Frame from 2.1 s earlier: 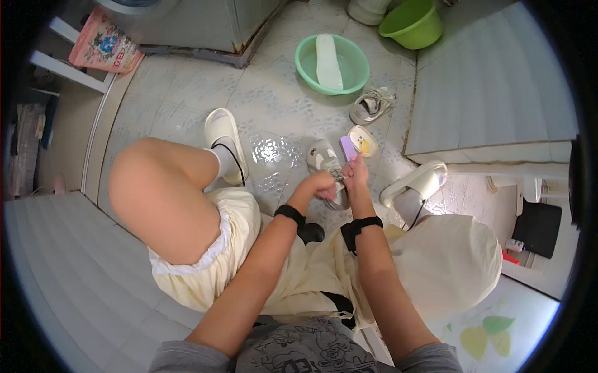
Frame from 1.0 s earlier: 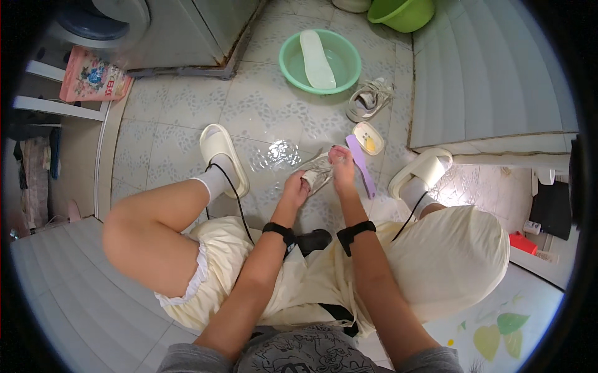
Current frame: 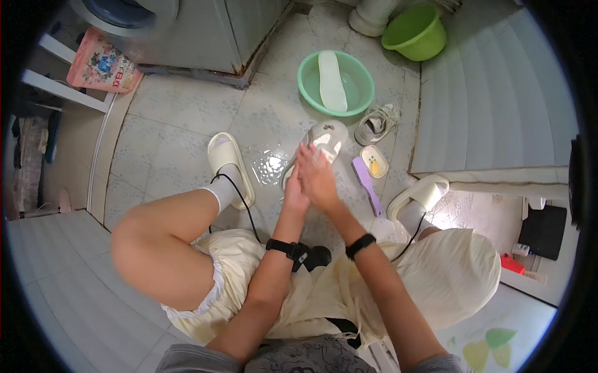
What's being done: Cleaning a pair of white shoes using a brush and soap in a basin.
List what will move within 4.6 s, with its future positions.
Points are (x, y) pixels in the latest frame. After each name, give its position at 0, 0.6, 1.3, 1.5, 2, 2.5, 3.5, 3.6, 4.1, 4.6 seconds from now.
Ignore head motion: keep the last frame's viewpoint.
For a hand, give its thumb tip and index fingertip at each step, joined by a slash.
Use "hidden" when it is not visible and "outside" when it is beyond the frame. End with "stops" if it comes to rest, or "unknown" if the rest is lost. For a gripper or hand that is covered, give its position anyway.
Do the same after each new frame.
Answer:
white and gray sneaker: (320, 149) (320, 142) (322, 132) (327, 148) (349, 155) (349, 163) (338, 174) (344, 177) (340, 183) (345, 192)
left hand: (301, 158)/(314, 151) (306, 152)/(319, 145) (300, 153)/(315, 146) (305, 151)/(322, 145) (321, 158)/(332, 154) (322, 178)/(320, 160) (318, 194)/(312, 178) (323, 197)/(318, 181) (323, 197)/(315, 181) (334, 207)/(334, 195)
right hand: (308, 164)/(307, 147) (322, 134)/(324, 114) (310, 168)/(308, 143) (343, 148)/(351, 122) (364, 148)/(359, 140) (372, 157)/(363, 151) (361, 165)/(353, 160) (366, 166)/(359, 162) (360, 170)/(358, 165) (361, 176)/(358, 174)

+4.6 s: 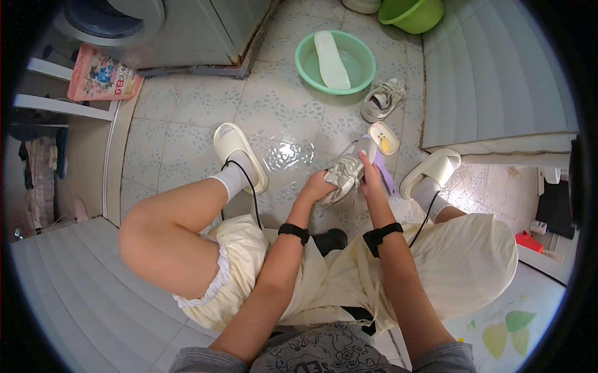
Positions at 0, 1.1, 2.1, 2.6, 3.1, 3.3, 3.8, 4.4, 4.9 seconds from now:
white and gray sneaker: (346, 172) (322, 154) (317, 151) (317, 151) (309, 151) (304, 153) (321, 153) (334, 128) (312, 117)
white insole with yellow underside: hidden hidden hidden (334, 165) (330, 169) (326, 172) (341, 175) (356, 166) (331, 158)
left hand: (336, 187)/(335, 175) (319, 158)/(320, 154) (322, 160)/(324, 156) (326, 163)/(329, 160) (321, 165)/(322, 158) (319, 170)/(318, 160) (334, 175)/(337, 168) (342, 172)/(347, 171) (316, 146)/(323, 141)
right hand: (360, 153)/(358, 152) (335, 160)/(330, 158) (343, 148)/(333, 150) (344, 151)/(341, 146) (332, 170)/(337, 149) (332, 174)/(335, 151) (344, 174)/(348, 160) (358, 145)/(365, 135) (329, 150)/(341, 139)

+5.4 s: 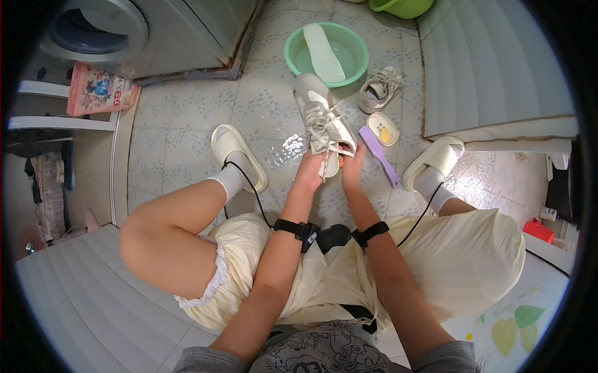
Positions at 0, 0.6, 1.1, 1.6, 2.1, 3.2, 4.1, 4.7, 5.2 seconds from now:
white and gray sneaker: (323, 117) (349, 111) (389, 91) (406, 120) (364, 111) (320, 162) (313, 161) (322, 162) (315, 158)
white insole with yellow underside: (330, 162) (342, 165) (338, 150) (300, 72) (307, 73) stops
left hand: (330, 147)/(334, 141) (345, 170)/(351, 166) (329, 176)/(334, 170) (310, 95)/(295, 90) (344, 147)/(352, 143) (319, 158)/(318, 156) (311, 154)/(300, 141) (308, 168)/(306, 151) (316, 175)/(315, 174)
right hand: (342, 146)/(352, 140) (378, 129)/(386, 122) (415, 126)/(425, 114) (396, 144)/(399, 137) (355, 151)/(358, 145) (338, 142)/(334, 139) (328, 167)/(335, 156) (346, 139)/(348, 138) (376, 154)/(386, 142)

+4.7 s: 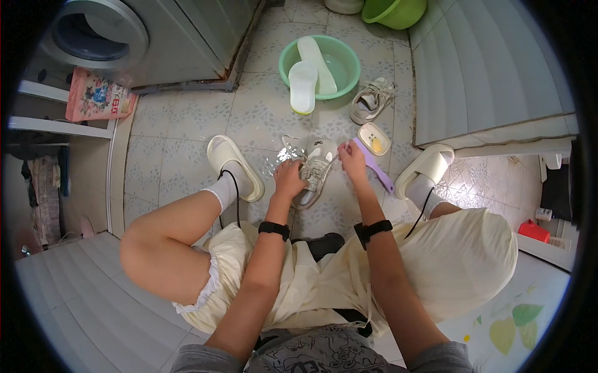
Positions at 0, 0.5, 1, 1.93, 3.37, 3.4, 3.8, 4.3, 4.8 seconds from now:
white and gray sneaker: (315, 172) (309, 168) (306, 172) (307, 158) (299, 154) (299, 153) (296, 145) (298, 143) (299, 148)
purple scrub brush: (374, 165) (364, 158) (346, 155) (309, 59) (290, 129) (287, 135) (274, 135) (232, 142) (217, 143)
left hand: (302, 178)/(299, 161) (310, 185)/(308, 184) (291, 176)/(293, 177) (313, 177)/(311, 169) (287, 159)/(296, 152) (286, 158)/(295, 150) (295, 153)/(301, 149) (294, 154)/(300, 149) (302, 156)/(306, 156)
right hand: (339, 149)/(341, 148) (369, 164)/(378, 152) (352, 160)/(361, 147) (352, 80)/(351, 73) (323, 166)/(325, 145) (320, 170)/(319, 150) (314, 158)/(311, 139) (304, 158)/(300, 139) (304, 156)/(301, 139)

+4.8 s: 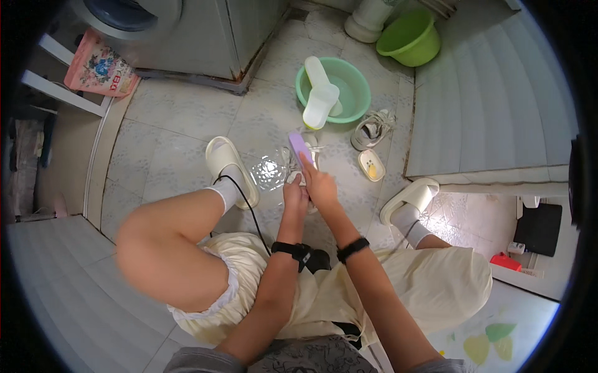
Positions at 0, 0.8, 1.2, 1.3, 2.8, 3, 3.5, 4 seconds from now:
purple scrub brush: (305, 157) (311, 174) (309, 181) (308, 171) (368, 162) (368, 160) (318, 163) (306, 171)
small yellow soap bar: (373, 172) (373, 172) (373, 172) (373, 172) hidden hidden (305, 182) (291, 170)
left hand: (300, 172)/(303, 173) (293, 174)/(294, 170) (291, 173)/(292, 168) (294, 173)/(295, 168) (313, 188)/(315, 192) (311, 183)/(315, 185) (298, 166)/(310, 163) (279, 162)/(291, 152)
right hand: (306, 173)/(305, 156) (312, 190)/(314, 174) (306, 196)/(308, 178) (308, 187)/(311, 169) (373, 171)/(372, 170) (370, 169)/(371, 169) (313, 169)/(315, 170) (311, 188)/(312, 166)

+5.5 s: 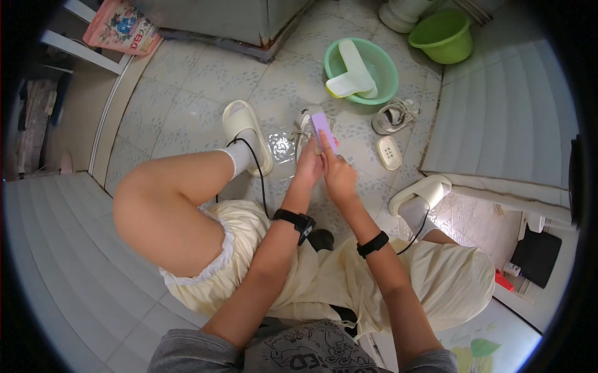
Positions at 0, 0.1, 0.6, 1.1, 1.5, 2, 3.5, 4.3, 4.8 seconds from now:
white and gray sneaker: (306, 131) (306, 131) (306, 131) (306, 131) (306, 131) (306, 131) (306, 131) (318, 135) (307, 132)
purple scrub brush: (326, 139) (329, 139) (335, 133) (326, 147) (310, 160) (313, 166) (385, 154) (338, 153) (331, 143)
small yellow soap bar: hidden hidden hidden hidden hidden hidden (377, 154) (391, 159) (391, 159)
left hand: (313, 135)/(326, 133) (313, 135)/(325, 134) (324, 140)/(329, 136) (305, 136)/(309, 129) (284, 132)/(288, 125) (288, 131)/(292, 125) (321, 157)/(326, 161) (309, 145)/(315, 144) (305, 147)/(314, 143)
right hand: (325, 157)/(325, 135) (325, 156)/(325, 134) (334, 148)/(339, 125) (329, 161)/(328, 140) (315, 173)/(310, 154) (320, 175)/(314, 155) (372, 155)/(376, 155) (339, 171)/(343, 152) (329, 159)/(330, 139)

